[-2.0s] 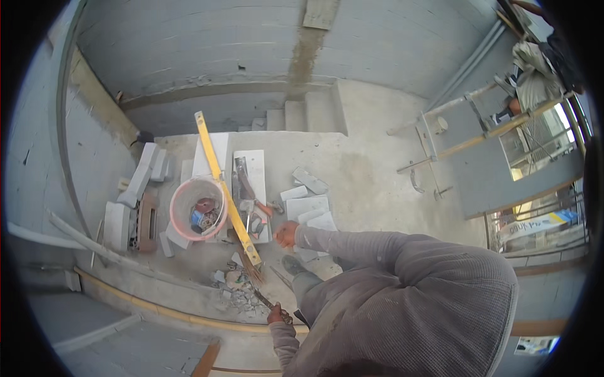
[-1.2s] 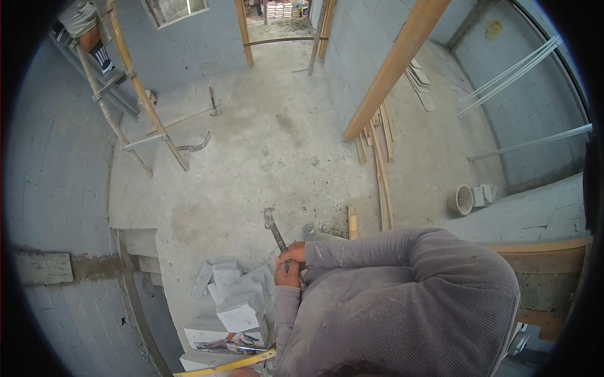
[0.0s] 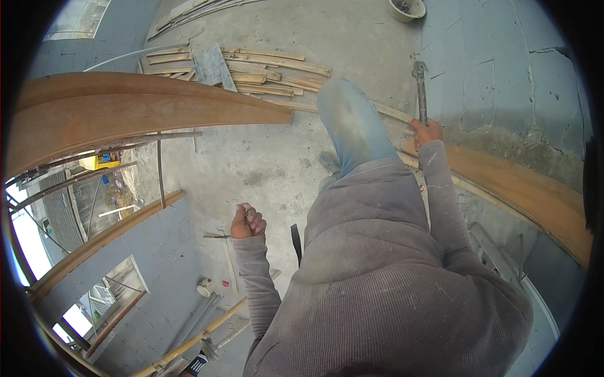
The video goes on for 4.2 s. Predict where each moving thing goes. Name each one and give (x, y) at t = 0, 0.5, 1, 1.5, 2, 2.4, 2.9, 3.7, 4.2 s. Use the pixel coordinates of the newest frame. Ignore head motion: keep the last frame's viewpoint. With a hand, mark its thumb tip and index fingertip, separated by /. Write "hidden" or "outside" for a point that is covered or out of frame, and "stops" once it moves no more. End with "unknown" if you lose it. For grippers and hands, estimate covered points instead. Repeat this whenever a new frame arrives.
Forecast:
claw hammer: (422, 99) (396, 60) outside outside outside (180, 6) (190, 27) (167, 50) (163, 54)
cement-stained wooden formwork: (213, 68) (213, 68) (213, 68) (213, 68) (213, 68) (213, 68) (213, 68) (208, 72) (197, 66)
bunch of nails: (247, 217) (284, 138) (235, 77) (204, 41) (186, 19) (207, 14) hidden hidden hidden
left hand: (239, 205)/(247, 207) (273, 122)/(280, 118) (271, 12)/(278, 15) (242, 8)/(248, 6) (179, 23)/(183, 21) (201, 22)/(204, 23) (203, 36)/(203, 43) (198, 55)/(188, 62) (183, 58)/(177, 62)
right hand: (410, 118)/(416, 127) (392, 73)/(397, 81) outside outside outside (185, 1)/outside (195, 23)/(195, 21) (172, 49)/(173, 48) (170, 52)/(171, 52)

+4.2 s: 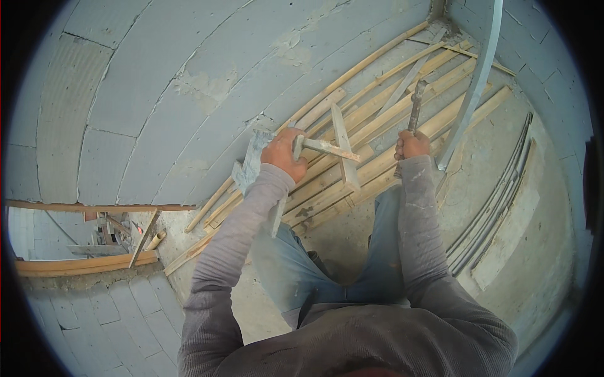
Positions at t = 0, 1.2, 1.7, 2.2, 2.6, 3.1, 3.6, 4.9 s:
claw hammer: (414, 115) (259, 76) (193, 132) (211, 150) (208, 115) (169, 182) (278, 202) (264, 235)
cement-stained wooden formwork: (276, 165) (219, 122) (273, 139) (278, 132) (275, 107) (210, 158) (209, 215) (241, 241)
left hand: (298, 156)/(301, 136) (180, 150)/(162, 129) (223, 124)/(195, 105) (241, 104)/(228, 85) (270, 233)/(234, 200) (208, 215)/(214, 232) (192, 245)/(209, 260) (249, 266)/(256, 259)
right hand: (402, 132)/(402, 136) (308, 139)/(315, 118) (235, 176)/(251, 167) (226, 201)/(248, 181) (209, 159)/(233, 145) (184, 207)/(199, 196) (295, 223)/(303, 219) (280, 247)/(290, 246)

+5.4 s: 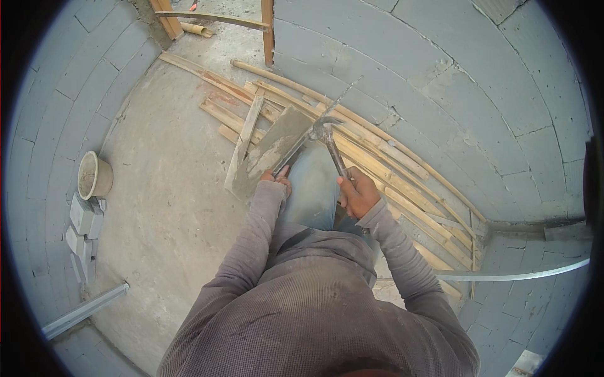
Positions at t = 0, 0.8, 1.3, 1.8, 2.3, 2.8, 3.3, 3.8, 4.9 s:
claw hammer: (337, 158) (309, 147) (315, 160) (315, 169) (309, 166) (313, 148) (309, 172) (311, 172) (307, 152)
left hand: (270, 169)/(285, 167) (281, 175)/(287, 179) (282, 179)/(284, 185) (281, 179)/(283, 185) (273, 169)/(276, 173) (278, 174)/(280, 179) (279, 174)/(280, 181) stops
right hand: (341, 179)/(347, 188) (317, 143)/(324, 153) (321, 165)/(331, 171) (324, 173)/(333, 178) (319, 171)/(326, 181) (319, 156)/(329, 165) (315, 177)/(323, 184) (319, 176)/(326, 183) (310, 172)/(320, 178)

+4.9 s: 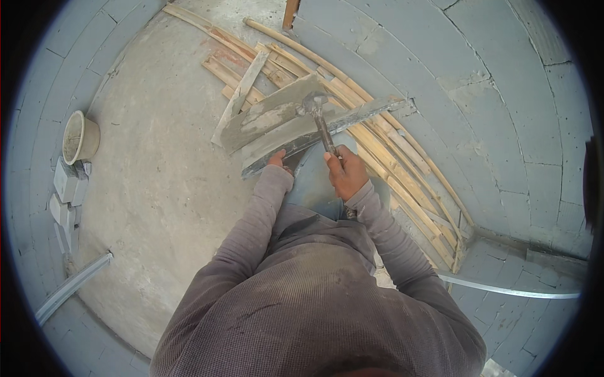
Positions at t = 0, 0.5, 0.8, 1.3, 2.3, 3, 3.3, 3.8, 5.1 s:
claw hammer: (326, 137) (318, 153) (345, 136) (390, 113) (408, 102) (403, 89) (394, 85) (405, 92) (378, 115)
cement-stained wooden formwork: (278, 124) (277, 124) (282, 126) (282, 122) (283, 120) (283, 119) (281, 117) (281, 115) (282, 109)
left hand: (280, 150)/(280, 159) (282, 151)/(279, 158) (279, 155)/(276, 161) (267, 156)/(263, 164) (264, 154)/(265, 159) (262, 150)/(265, 152) (265, 147)/(270, 154) (265, 146)/(270, 154) (269, 141)/(270, 145)
right hand: (326, 159)/(336, 167) (320, 167)/(326, 174) (348, 148)/(350, 159) (390, 115)/(395, 129) (405, 116)/(405, 130) (404, 98)/(399, 111) (395, 99)/(397, 115) (401, 104)/(399, 117) (385, 117)/(387, 128)

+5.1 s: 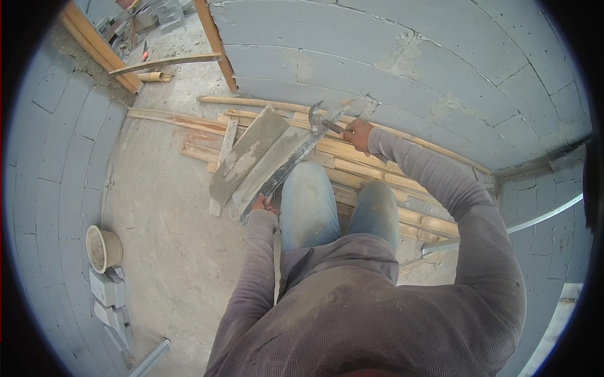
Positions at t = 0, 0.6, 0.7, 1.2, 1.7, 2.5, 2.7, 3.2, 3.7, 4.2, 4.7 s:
claw hammer: (335, 128) (335, 111) (341, 112) (351, 165) (325, 149) (296, 158) (299, 155) (286, 164) (282, 162) (286, 171) (283, 182)
cement-stained wooden formwork: (260, 162) (259, 157) (260, 155) (255, 145) (261, 155) (260, 150) (262, 149) (258, 159) (260, 157) (263, 161) (266, 158)
left hand: (261, 194)/(264, 197) (263, 191)/(265, 193) (262, 191)/(265, 193) (236, 163)/(238, 164) (232, 183)/(242, 190) (249, 162)/(239, 165) (251, 163)/(242, 163) (252, 154)/(239, 161) (254, 147)/(246, 157) (258, 151)/(246, 161) (260, 149)/(249, 160)
right hand: (341, 127)/(349, 135) (342, 132)/(349, 135) (345, 133)/(352, 134) (353, 181)/(355, 183) (320, 157)/(324, 161) (300, 159)/(301, 166) (302, 156)/(304, 163) (285, 170)/(289, 176) (281, 170)/(289, 180) (283, 179)/(293, 187) (279, 190)/(286, 191)

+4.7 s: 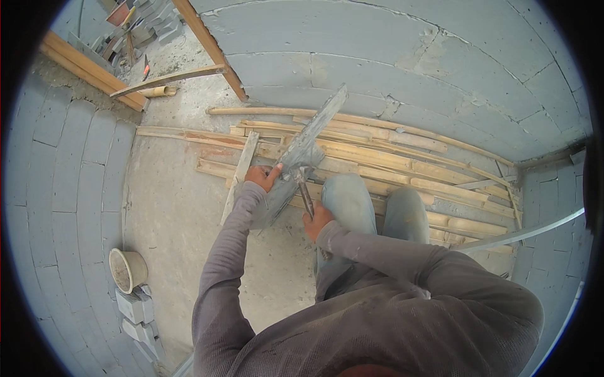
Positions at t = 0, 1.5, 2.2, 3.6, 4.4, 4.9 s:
claw hammer: (308, 200) (372, 222) (360, 216) (358, 220) (303, 223) (301, 226)
cement-stained wooden formwork: (288, 172) (282, 189) (282, 189) (282, 182) (293, 173) (293, 172)
bunch of nails: hidden (293, 211) (282, 272) stops
left hand: (281, 167)/(270, 178) (295, 218)/(293, 217) (271, 263)/(265, 253) (275, 224)/(266, 213) (267, 197)/(257, 198) (267, 195)/(256, 196)
right hand: (304, 209)/(311, 210) (369, 242)/(372, 236) (357, 236)/(360, 231) (355, 237)/(358, 234) (311, 235)/(314, 232) (309, 236)/(315, 237)

